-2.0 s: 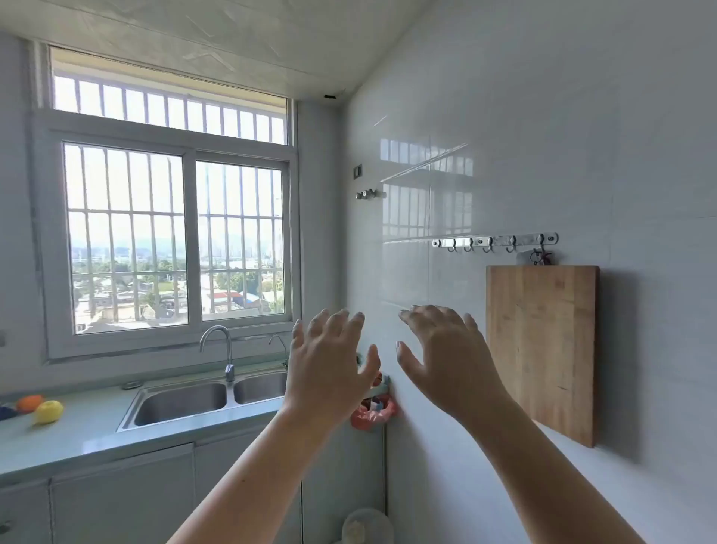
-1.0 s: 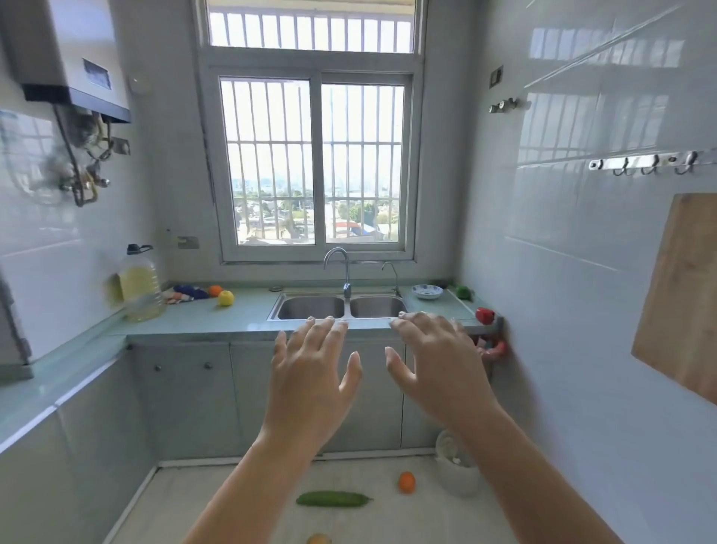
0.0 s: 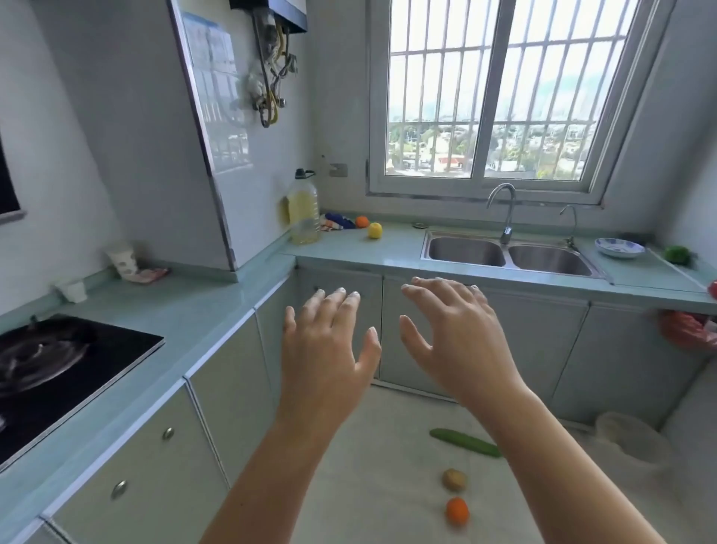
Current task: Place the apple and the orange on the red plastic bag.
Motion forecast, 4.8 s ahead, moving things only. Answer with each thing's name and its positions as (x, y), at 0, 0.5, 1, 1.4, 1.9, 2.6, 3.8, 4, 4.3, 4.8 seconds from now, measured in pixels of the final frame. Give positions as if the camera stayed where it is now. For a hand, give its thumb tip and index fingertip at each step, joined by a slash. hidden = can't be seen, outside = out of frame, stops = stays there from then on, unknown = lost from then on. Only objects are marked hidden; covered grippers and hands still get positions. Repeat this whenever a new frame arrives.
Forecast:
left hand: (368, 327)/(354, 300) (357, 263)/(346, 252) (370, 231)/(361, 224) (358, 216)/(353, 212) (341, 206)/(338, 204) (355, 203)/(354, 201) (364, 219)/(362, 220) (365, 217)/(362, 217) (367, 217)/(363, 216) (368, 225)/(364, 218)
right hand: (405, 315)/(407, 294) (383, 260)/(382, 251) (385, 233)/(384, 230) (374, 217)/(376, 214) (356, 206)/(358, 204) (368, 206)/(370, 206) (370, 229)/(377, 222) (371, 227)/(378, 220) (374, 224)/(382, 217) (376, 222)/(385, 216)

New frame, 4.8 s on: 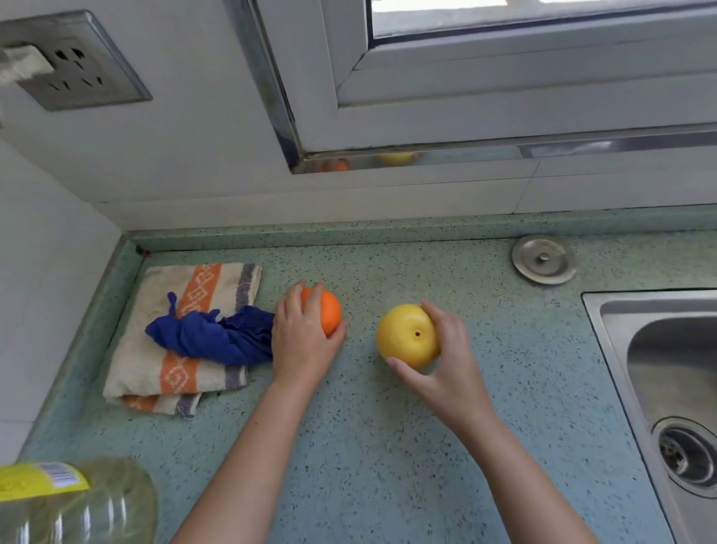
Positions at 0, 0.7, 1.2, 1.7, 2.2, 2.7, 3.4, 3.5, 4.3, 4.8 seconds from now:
yellow apple: (408, 337) (427, 370) (412, 539) outside hidden hidden hidden hidden hidden hidden
orange: (317, 312) (326, 380) outside hidden hidden hidden hidden hidden hidden hidden
left hand: (343, 321)/(316, 282) (355, 385)/(317, 333) outside unknown
right hand: (388, 359)/(417, 301) (403, 395)/(438, 323) outside/(428, 475) outside unknown

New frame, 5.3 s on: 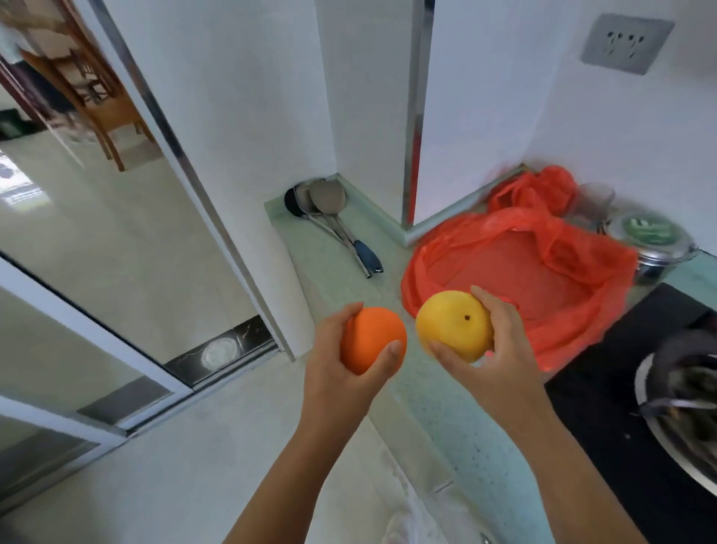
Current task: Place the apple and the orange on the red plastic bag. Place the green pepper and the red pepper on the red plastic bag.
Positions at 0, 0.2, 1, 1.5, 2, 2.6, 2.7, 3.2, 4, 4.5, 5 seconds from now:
yellow apple: (454, 326) (488, 301) (521, 266) (550, 264) (563, 270) (567, 272) (572, 270) (574, 274) (574, 274) (574, 274) hidden
orange: (372, 342) (404, 309) (469, 231) (506, 242) (522, 241) (523, 243) (522, 242) (520, 241) (520, 241) hidden hidden
left hand: (398, 349)/(364, 301) (430, 312)/(402, 276) (480, 234)/(483, 216) (512, 253)/(522, 227) (529, 257)/(539, 228) (527, 263)/(540, 232) (527, 260)/(539, 231) (522, 239)/(536, 233) (502, 376)/(539, 379) outside outside
right hand: (426, 344)/(466, 283) (464, 313)/(506, 261) (495, 256)/(543, 239) (528, 252)/(575, 235) (541, 261)/(582, 241) (538, 261)/(580, 242) (539, 259)/(581, 240) (542, 276)/(568, 262) (508, 414)/(549, 430) outside unknown

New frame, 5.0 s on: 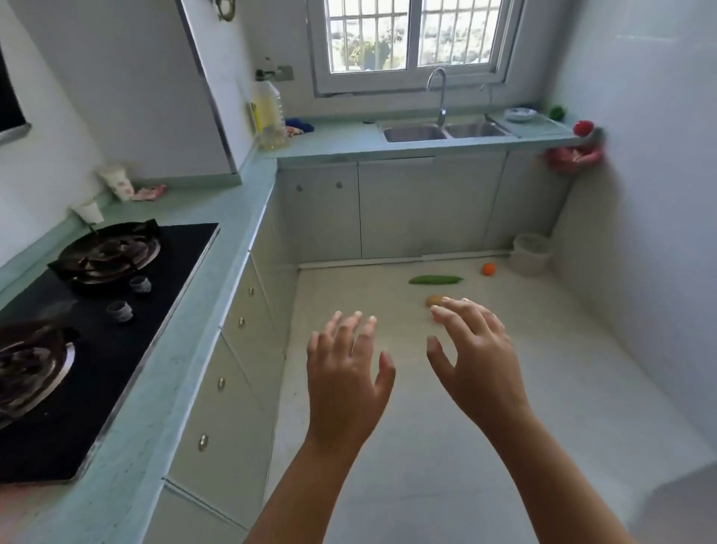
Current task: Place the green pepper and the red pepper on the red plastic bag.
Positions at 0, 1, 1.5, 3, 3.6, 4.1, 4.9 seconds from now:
left hand: (382, 348)/(370, 323) (487, 193)/(484, 186) (553, 165)/(550, 161) (564, 111)/(560, 110) (562, 96)/(558, 96) (560, 102)/(557, 103) (558, 110)/(554, 112)
right hand: (435, 333)/(436, 311) (523, 187)/(531, 184) (588, 159)/(592, 159) (584, 104)/(586, 106) (578, 95)/(580, 98) (575, 121)/(581, 115) (572, 130)/(577, 122)

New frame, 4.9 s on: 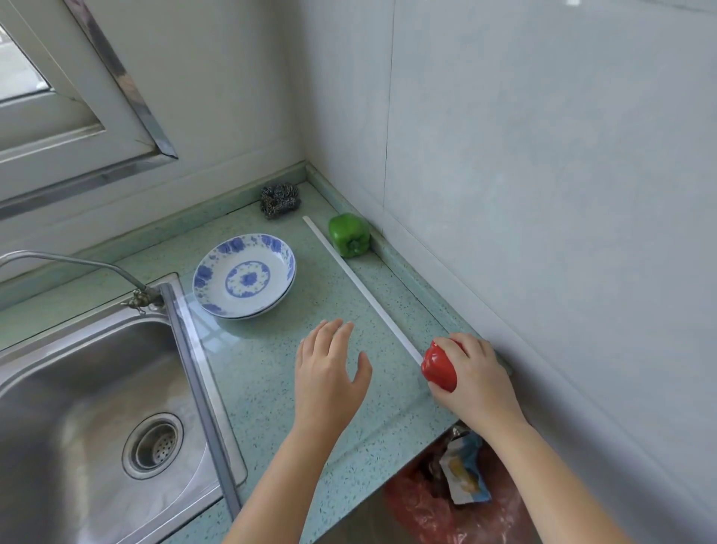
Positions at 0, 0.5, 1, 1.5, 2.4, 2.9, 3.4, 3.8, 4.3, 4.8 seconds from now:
green bell pepper: (350, 234) (350, 234) (350, 234) (350, 234) (335, 272) (281, 348) outside outside hidden hidden
red bell pepper: (444, 366) (408, 319) (399, 306) (398, 307) (398, 309) (370, 330) (303, 457) outside hidden hidden
left hand: (360, 351)/(349, 328) (358, 295)/(344, 280) (365, 252)/(340, 228) (372, 234)/(340, 216) (359, 277)/(324, 254) (312, 357)/(261, 330) outside/(138, 536) outside unknown
right hand: (431, 390)/(436, 348) (391, 327)/(400, 289) (382, 310)/(388, 275) (381, 310)/(389, 274) (376, 317)/(387, 276) (340, 348)/(354, 292) outside/(264, 429) outside unknown

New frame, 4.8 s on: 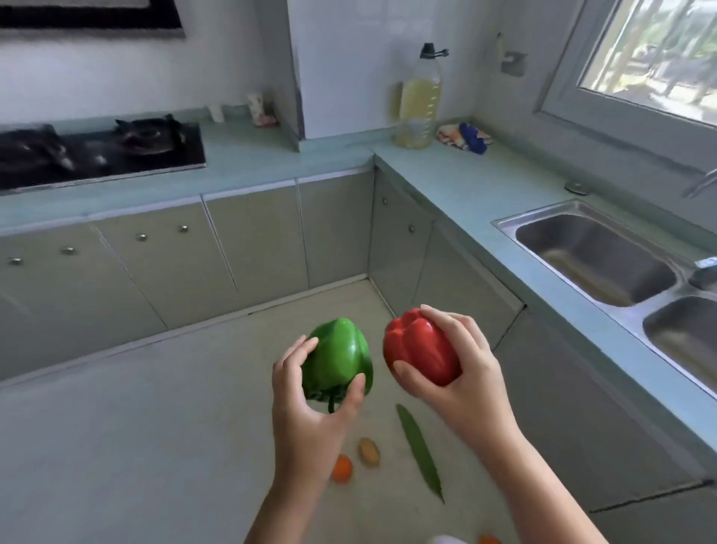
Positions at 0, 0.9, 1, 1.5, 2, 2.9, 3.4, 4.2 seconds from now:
green bell pepper: (336, 361) (90, 250) (54, 244) outside outside outside outside outside
red bell pepper: (422, 350) (153, 222) (123, 212) outside outside outside outside outside
left hand: (363, 383)/(322, 337) (114, 255)/(71, 237) (77, 247)/(34, 232) outside outside outside outside outside
right hand: (396, 368)/(412, 309) (136, 234)/(144, 199) (104, 222)/(114, 190) outside outside outside outside outside

